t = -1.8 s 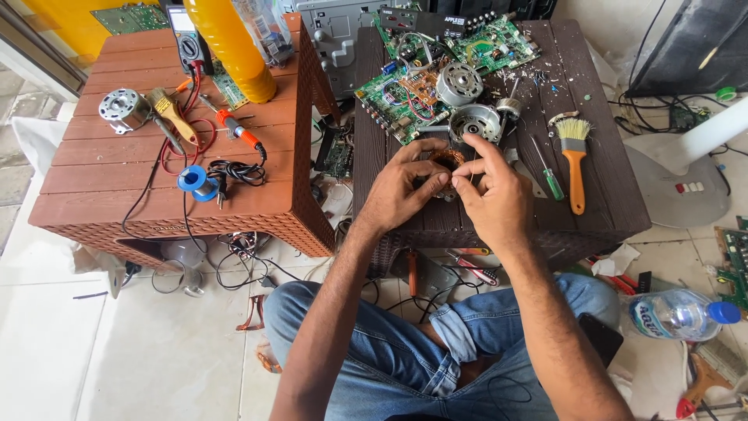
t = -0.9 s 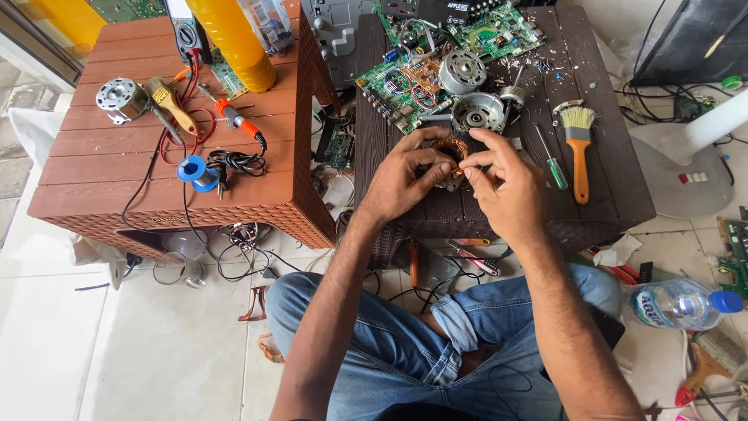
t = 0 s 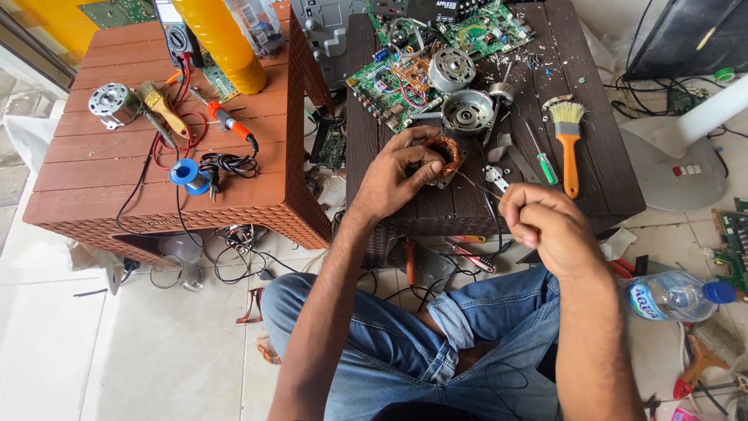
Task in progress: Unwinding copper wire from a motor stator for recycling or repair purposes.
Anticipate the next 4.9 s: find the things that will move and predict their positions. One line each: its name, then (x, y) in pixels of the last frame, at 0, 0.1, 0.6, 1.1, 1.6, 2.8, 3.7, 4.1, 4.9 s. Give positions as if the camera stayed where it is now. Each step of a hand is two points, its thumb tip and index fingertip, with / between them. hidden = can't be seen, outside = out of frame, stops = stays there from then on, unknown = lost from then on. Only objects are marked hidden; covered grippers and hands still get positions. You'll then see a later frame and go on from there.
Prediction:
copper-wound motor stator: (441, 158) (441, 158) (439, 157) (446, 162) (455, 162) (456, 156) stops
loose copper wire strand: (477, 186) (478, 172) (459, 166) (452, 171) (472, 184) (476, 176) (481, 189) (480, 184) (473, 190)
left hand: (440, 164)/(444, 167) (441, 166)/(445, 163) (440, 168)/(444, 162) (443, 171)/(446, 167) (449, 167)/(455, 162) (458, 171)/(457, 166) stops
right hand: (517, 218)/(509, 222) (522, 194)/(522, 197) (509, 147)/(517, 146) (489, 180)/(495, 183) (518, 185)/(527, 187) (533, 172)/(535, 173) (508, 169)/(512, 157) (503, 168)/(518, 151) (501, 193)/(509, 183)

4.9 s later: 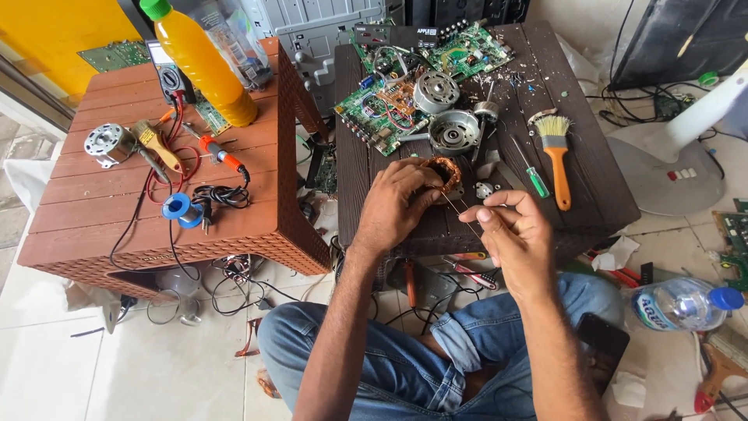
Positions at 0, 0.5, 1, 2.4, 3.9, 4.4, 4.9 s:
copper-wound motor stator: (442, 178) (442, 175) (442, 175) (431, 179) (428, 181) stops
loose copper wire strand: (458, 210) hidden hidden (450, 231) (454, 224) stops
left hand: (441, 194)/(440, 186) (441, 219)/(456, 189) (458, 218)/(460, 215) (426, 197)/(430, 183) (425, 207)/(430, 189) stops
right hand: (485, 212)/(492, 202) (478, 209)/(481, 196) (470, 178)/(466, 164) (462, 208)/(458, 197) (462, 194)/(450, 189) stops

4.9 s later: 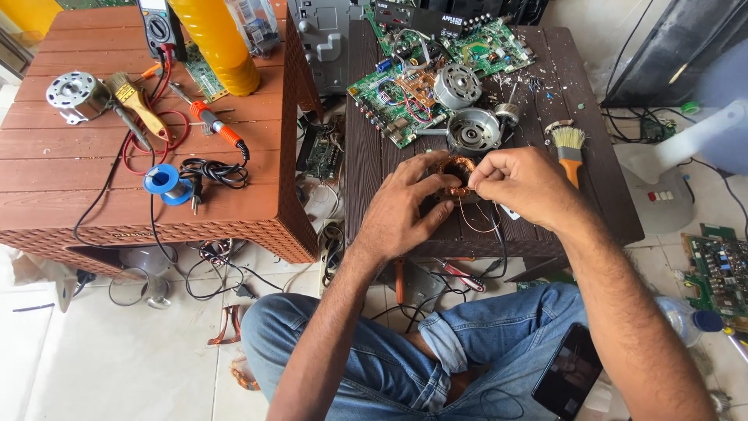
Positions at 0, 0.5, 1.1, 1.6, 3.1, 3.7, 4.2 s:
copper-wound motor stator: (455, 178) (458, 180) (474, 182) (466, 183) stops
loose copper wire strand: (475, 225) (469, 229) (460, 232) (471, 229) (482, 208) stops
left hand: (449, 207)/(459, 187) (451, 206)/(453, 178) (474, 201)/(462, 187) (463, 197)/(469, 189) stops
right hand: (486, 192)/(477, 189) (465, 194)/(469, 180) (463, 198)/(474, 185) (469, 203)/(475, 184) (486, 179)/(489, 186) (491, 194)/(492, 196) (488, 174)/(491, 181)

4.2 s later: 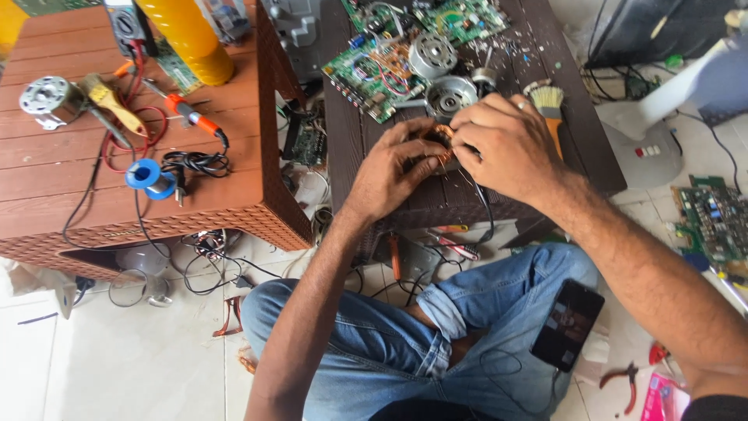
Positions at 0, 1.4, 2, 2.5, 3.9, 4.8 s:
copper-wound motor stator: (438, 146) (435, 151) (441, 147) (437, 150) (442, 157) (434, 163)
loose copper wire strand: (459, 173) (452, 168) (476, 144) (464, 173) (466, 164) (463, 154)
left hand: (438, 162)/(448, 153) (437, 165)/(441, 158) (436, 169)/(438, 158) (430, 165)/(435, 158) (441, 172)/(440, 169) (427, 173)/(435, 173)
right hand: (461, 138)/(464, 145) (451, 130)/(446, 127) (492, 126)/(498, 119) (494, 163)/(492, 176) (489, 139)/(494, 154) (481, 139)/(487, 154)

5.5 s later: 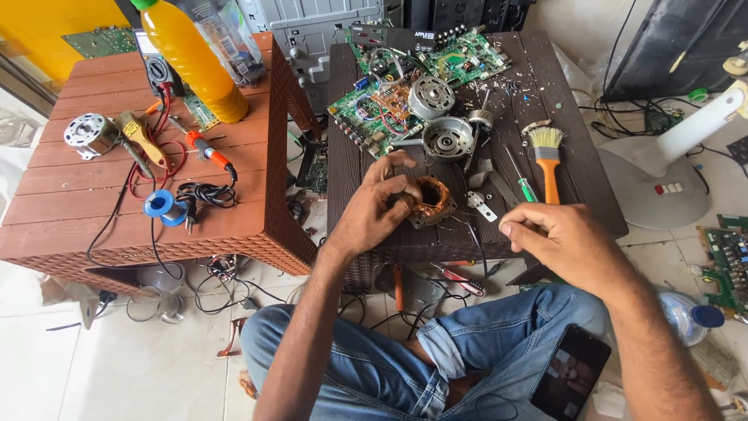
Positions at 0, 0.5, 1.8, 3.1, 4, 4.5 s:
loose copper wire strand: (473, 216) (470, 192) (442, 200) (438, 182) (438, 188) (442, 181)
left hand: (408, 204)/(417, 203) (419, 214)/(429, 204) (421, 212)/(431, 208) (421, 214)/(429, 206) stops
right hand: (511, 233)/(502, 232) (513, 204)/(506, 193) (452, 207)/(455, 212) (457, 198)/(452, 205) (454, 196)/(455, 206) (446, 192)/(447, 198)

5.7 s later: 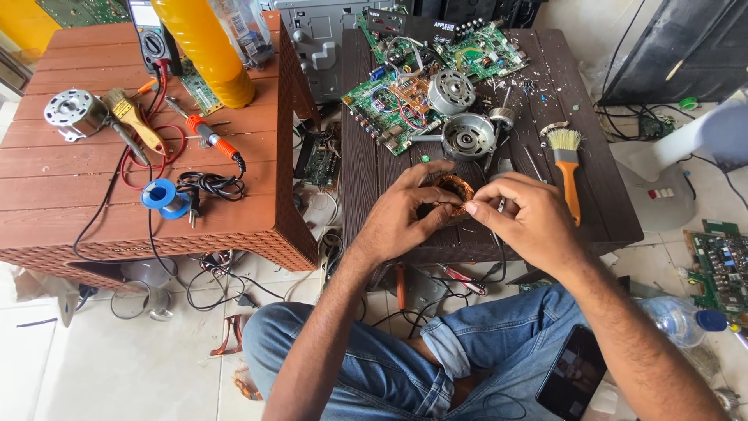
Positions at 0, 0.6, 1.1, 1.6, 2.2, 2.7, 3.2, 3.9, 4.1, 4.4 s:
loose copper wire strand: (460, 207) (456, 200) (466, 207) (515, 233) (469, 193) (477, 192) (473, 194) (467, 196) (459, 203) (461, 198)
left hand: (449, 211)/(459, 204) (449, 209)/(460, 200) (448, 208)/(462, 197) (442, 210)/(454, 203) (448, 204)/(463, 193) (448, 204)/(465, 194) (467, 197)/(459, 189) (459, 222)/(442, 177) (455, 222)/(444, 175) (451, 217)/(447, 174)
right hand: (476, 209)/(477, 207) (470, 208)/(467, 192) (480, 200)/(475, 206) (539, 181)/(539, 173) (508, 143)/(509, 184) (512, 170)/(507, 201) (504, 182)/(479, 176) (503, 170)/(482, 163) (486, 178)/(469, 169) (487, 184)/(472, 181)

